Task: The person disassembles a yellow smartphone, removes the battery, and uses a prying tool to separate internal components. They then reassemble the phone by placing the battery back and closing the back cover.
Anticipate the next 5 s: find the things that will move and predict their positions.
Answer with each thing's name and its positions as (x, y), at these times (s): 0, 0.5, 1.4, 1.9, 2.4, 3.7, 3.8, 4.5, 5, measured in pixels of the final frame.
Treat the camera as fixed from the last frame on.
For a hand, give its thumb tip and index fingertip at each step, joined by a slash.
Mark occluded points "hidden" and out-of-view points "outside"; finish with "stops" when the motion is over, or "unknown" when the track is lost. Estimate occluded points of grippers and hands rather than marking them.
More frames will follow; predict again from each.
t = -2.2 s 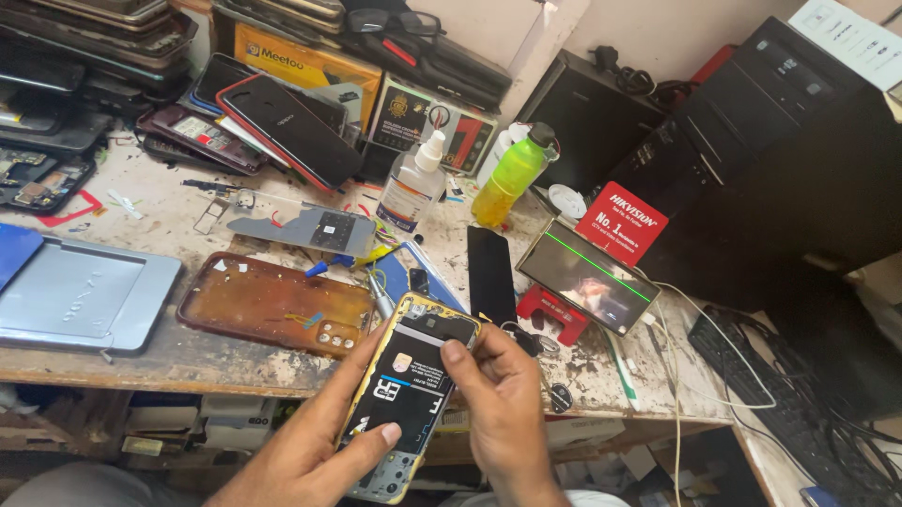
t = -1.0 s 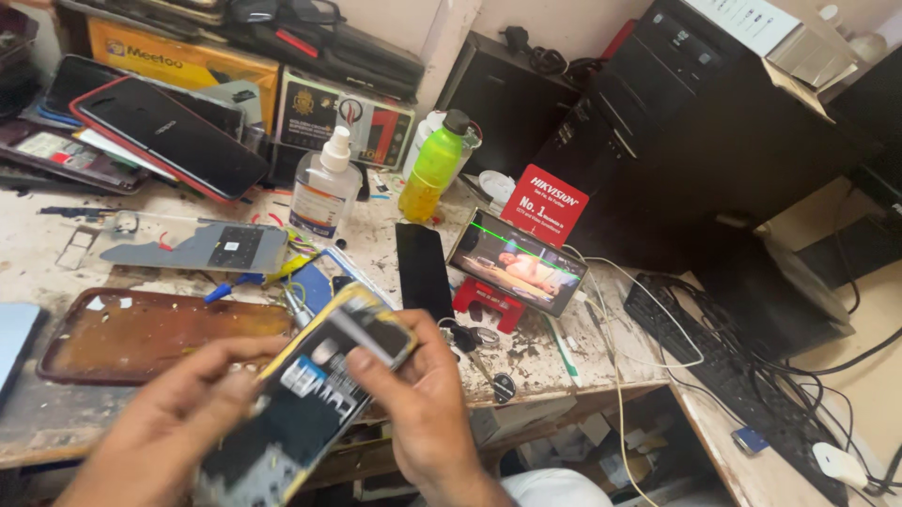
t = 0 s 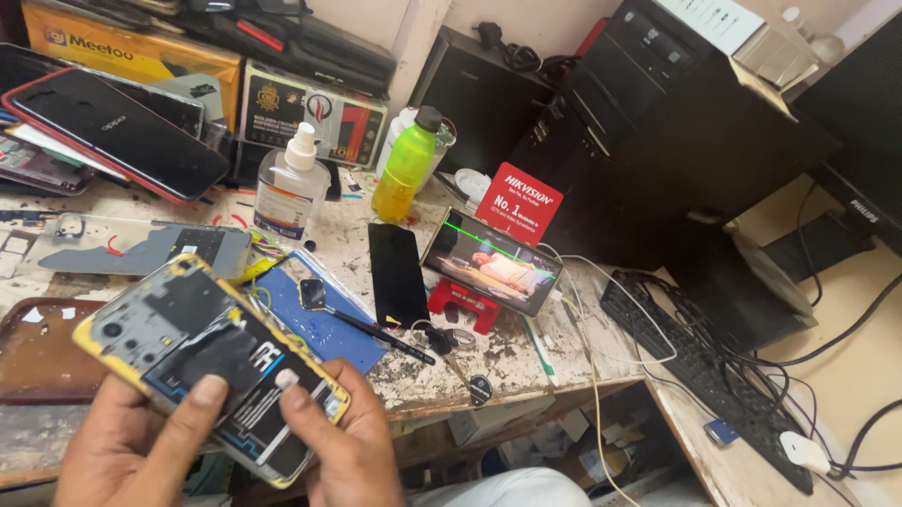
yellow smartphone with exposed battery: (214, 369) (193, 329) (188, 349) (188, 350) (204, 348) (225, 337) (219, 336) (168, 365) (174, 363)
left hand: (209, 391)/(196, 333) (184, 338)/(187, 293) (180, 359)/(175, 313) (179, 360)/(176, 310) (191, 351)/(203, 307) (213, 337)/(216, 295) (212, 338)/(214, 293) (170, 385)/(152, 330) (153, 375)/(152, 314)
right hand: (292, 389)/(299, 376) (341, 361)/(350, 333) (363, 341)/(367, 330) (365, 338)/(368, 330) (377, 327)/(376, 325) (392, 324)/(391, 313) (391, 324)/(391, 313) (307, 414)/(305, 417) (339, 411)/(330, 405)

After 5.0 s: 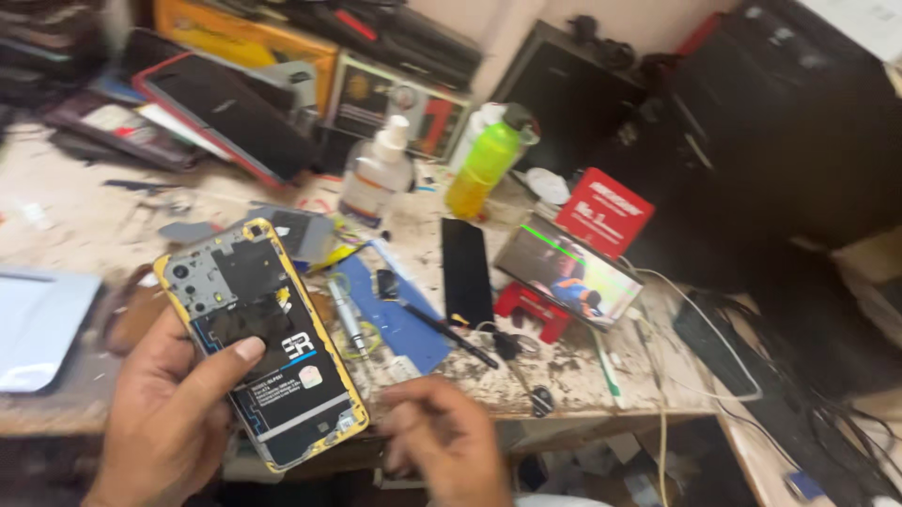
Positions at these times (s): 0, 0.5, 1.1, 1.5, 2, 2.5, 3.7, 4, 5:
yellow smartphone with exposed battery: (261, 345) (145, 435) (177, 419) (201, 429) (192, 398) (224, 408) (252, 426) (254, 431) (275, 454)
small dark camera lens cover: (386, 284) (386, 284) (386, 284) (386, 284) (379, 276) (398, 279) (308, 427) (309, 428) (328, 435)
left hand: (243, 354)/(245, 296) (134, 400)/(146, 348) (180, 423)/(183, 372) (196, 424)/(194, 373) (204, 405)/(190, 356) (230, 411)/(215, 354) (282, 440)/(267, 423) (287, 442)/(279, 424) (301, 465)/(294, 441)
right hand: (401, 409)/(393, 401) (454, 377)/(458, 364) (396, 376)/(409, 354) (414, 329)/(420, 313) (376, 290)/(393, 274) (401, 298)/(404, 283) (349, 452)/(355, 441) (360, 454)/(367, 441) (374, 435)/(378, 422)

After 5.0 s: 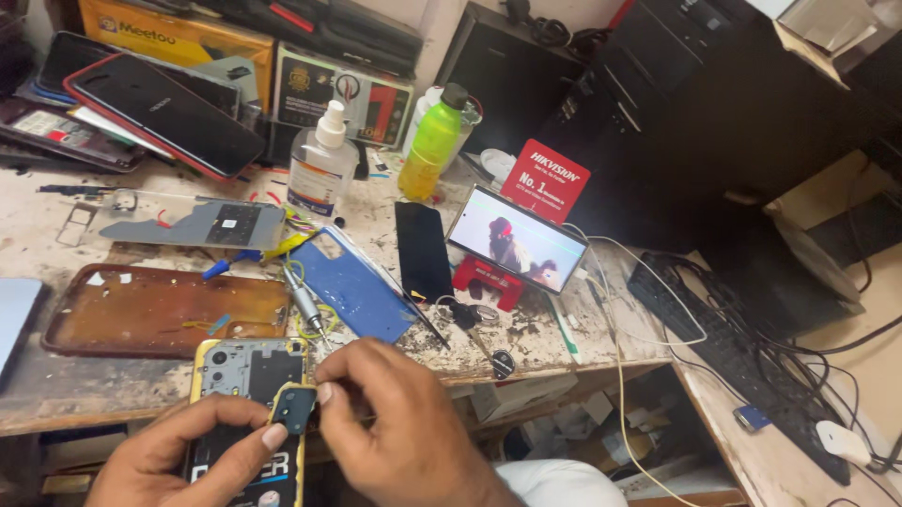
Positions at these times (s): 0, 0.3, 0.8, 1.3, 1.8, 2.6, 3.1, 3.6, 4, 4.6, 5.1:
yellow smartphone with exposed battery: (245, 437) (249, 434) (255, 428) (256, 435) (239, 444) (278, 465) (272, 455) (268, 455) (264, 451) (263, 403) (244, 395)
small dark camera lens cover: (293, 408) (301, 409) (312, 421) (304, 440) (286, 455) (325, 424) (325, 417) (315, 412) (313, 426) (321, 405) (297, 398)
left hand: (273, 445)/(264, 424) (276, 443)/(268, 422) (287, 456)/(278, 429) (286, 473)/(275, 442) (270, 483)/(260, 468) (311, 458)/(305, 451) (305, 456)/(295, 432) (300, 442)/(293, 425) (292, 456)/(283, 432) (292, 436)/(283, 396) (278, 420)/(273, 383)
right hand: (330, 396)/(333, 384) (339, 401)/(338, 380) (345, 420)/(350, 400) (335, 451)/(337, 418) (376, 410)/(374, 410) (387, 397)/(380, 383) (356, 411)/(355, 377) (358, 410)/(357, 376) (351, 425)/(356, 383) (358, 403)/(376, 372) (395, 345)/(411, 320)

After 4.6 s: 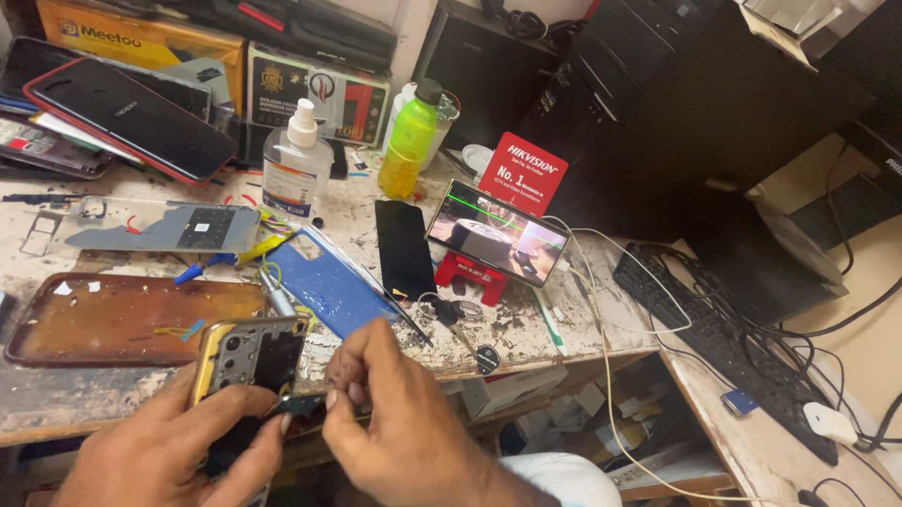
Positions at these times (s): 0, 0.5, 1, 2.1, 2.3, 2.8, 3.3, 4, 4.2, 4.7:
yellow smartphone with exposed battery: (242, 408) (220, 401) (204, 405) (214, 418) (213, 420) (219, 421) (227, 431) (241, 471) (249, 464) (235, 447)
small dark camera lens cover: (299, 407) (274, 402) (257, 409) (270, 418) (271, 419) (277, 411) (287, 421) (286, 422) (294, 416) (287, 423)
left hand: (274, 440)/(263, 400) (257, 425)/(251, 387) (245, 425)/(222, 413) (246, 438)/(227, 421) (244, 440)/(231, 417) (250, 443)/(239, 410) (265, 453)/(252, 413) (260, 452)/(258, 447) (268, 446)/(271, 444) (265, 455)/(254, 429)
right hand: (336, 404)/(353, 372) (372, 344)/(387, 318) (388, 344)/(370, 352) (313, 420)/(315, 408) (315, 421)/(317, 410) (320, 416)/(333, 406) (319, 421)/(325, 416) (404, 361)/(410, 387) (359, 396)/(374, 385) (324, 414)/(339, 389)

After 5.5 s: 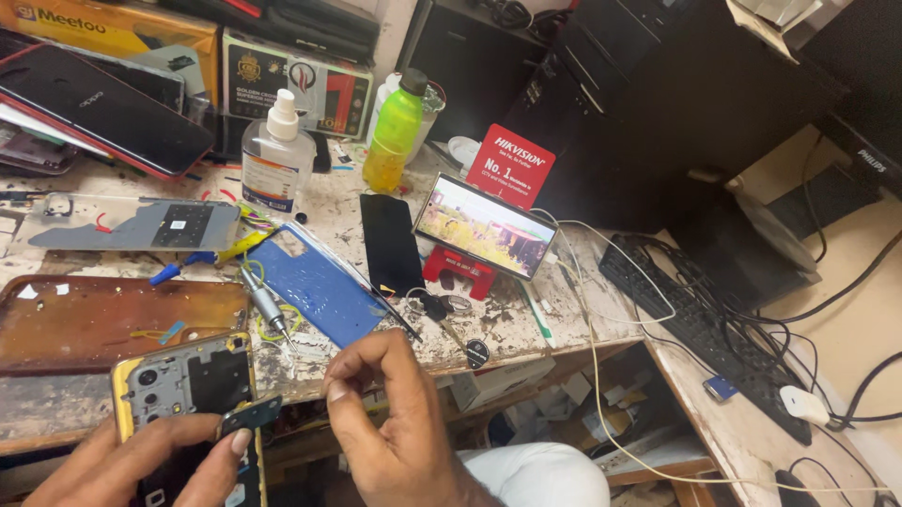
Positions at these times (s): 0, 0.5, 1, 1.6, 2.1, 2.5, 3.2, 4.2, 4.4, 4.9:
yellow smartphone with exposed battery: (190, 430) (191, 426) (215, 430) (251, 427) (270, 423) (274, 425) (265, 429) (273, 434) (278, 430) (278, 424)
small dark camera lens cover: (251, 415) (250, 415) (266, 410) (305, 388) (335, 350) (303, 354) (297, 353) (308, 365) (348, 346) (304, 379)
left hand: (235, 442)/(211, 420) (232, 438)/(214, 421) (246, 441)/(231, 422) (288, 428)/(279, 389) (281, 422)/(217, 289) (288, 420)/(228, 291) (281, 426)/(224, 294) (288, 434)/(236, 299) (287, 437)/(232, 307) (289, 437)/(238, 323)
right hand: (338, 388)/(345, 375) (332, 393)/(339, 378) (304, 421)/(309, 387) (328, 392)/(335, 361) (345, 376)/(345, 323) (310, 391)/(314, 323) (302, 393)/(308, 321) (304, 380)/(326, 331) (347, 361)/(351, 315) (323, 375)/(308, 354)

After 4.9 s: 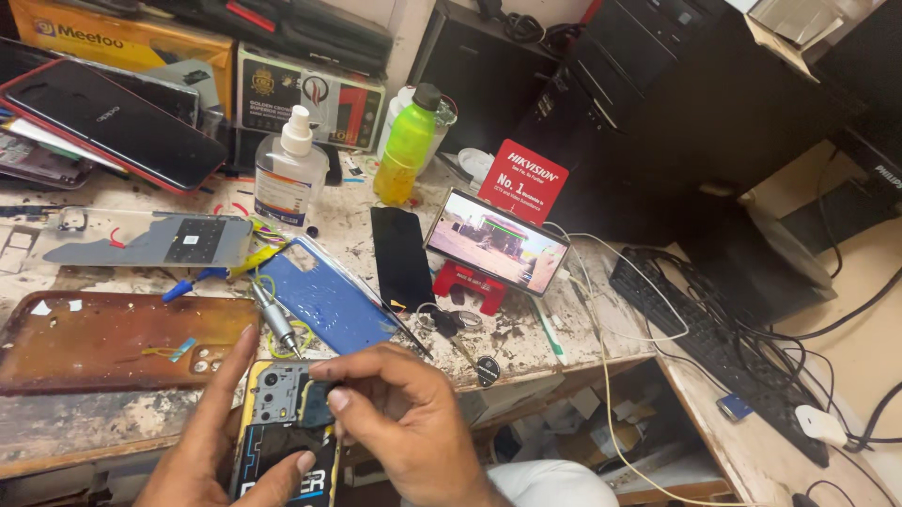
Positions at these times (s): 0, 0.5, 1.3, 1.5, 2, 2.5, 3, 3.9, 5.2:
yellow smartphone with exposed battery: (289, 444) (293, 448) (290, 476) (288, 479) (312, 479) (301, 474) (270, 469) (193, 391) (197, 395)
small dark camera lens cover: (318, 403) (295, 409) (292, 401) (292, 403) (306, 411) (283, 422) (250, 416) (153, 301) (157, 308)
left hand: (300, 457)/(250, 340) (307, 463)/(269, 340) (311, 463)/(272, 334) (294, 445)/(277, 343) (287, 447)/(285, 349) (280, 449)/(275, 364) (254, 445)/(232, 361) (190, 357)/(116, 245) (196, 366)/(187, 289)
right hand: (338, 399)/(322, 377) (316, 414)/(301, 382) (303, 400)/(300, 369) (302, 400)/(301, 369) (324, 392)/(316, 366) (300, 405)/(297, 387) (297, 412)/(300, 367) (342, 360)/(375, 313) (347, 338)/(363, 287)

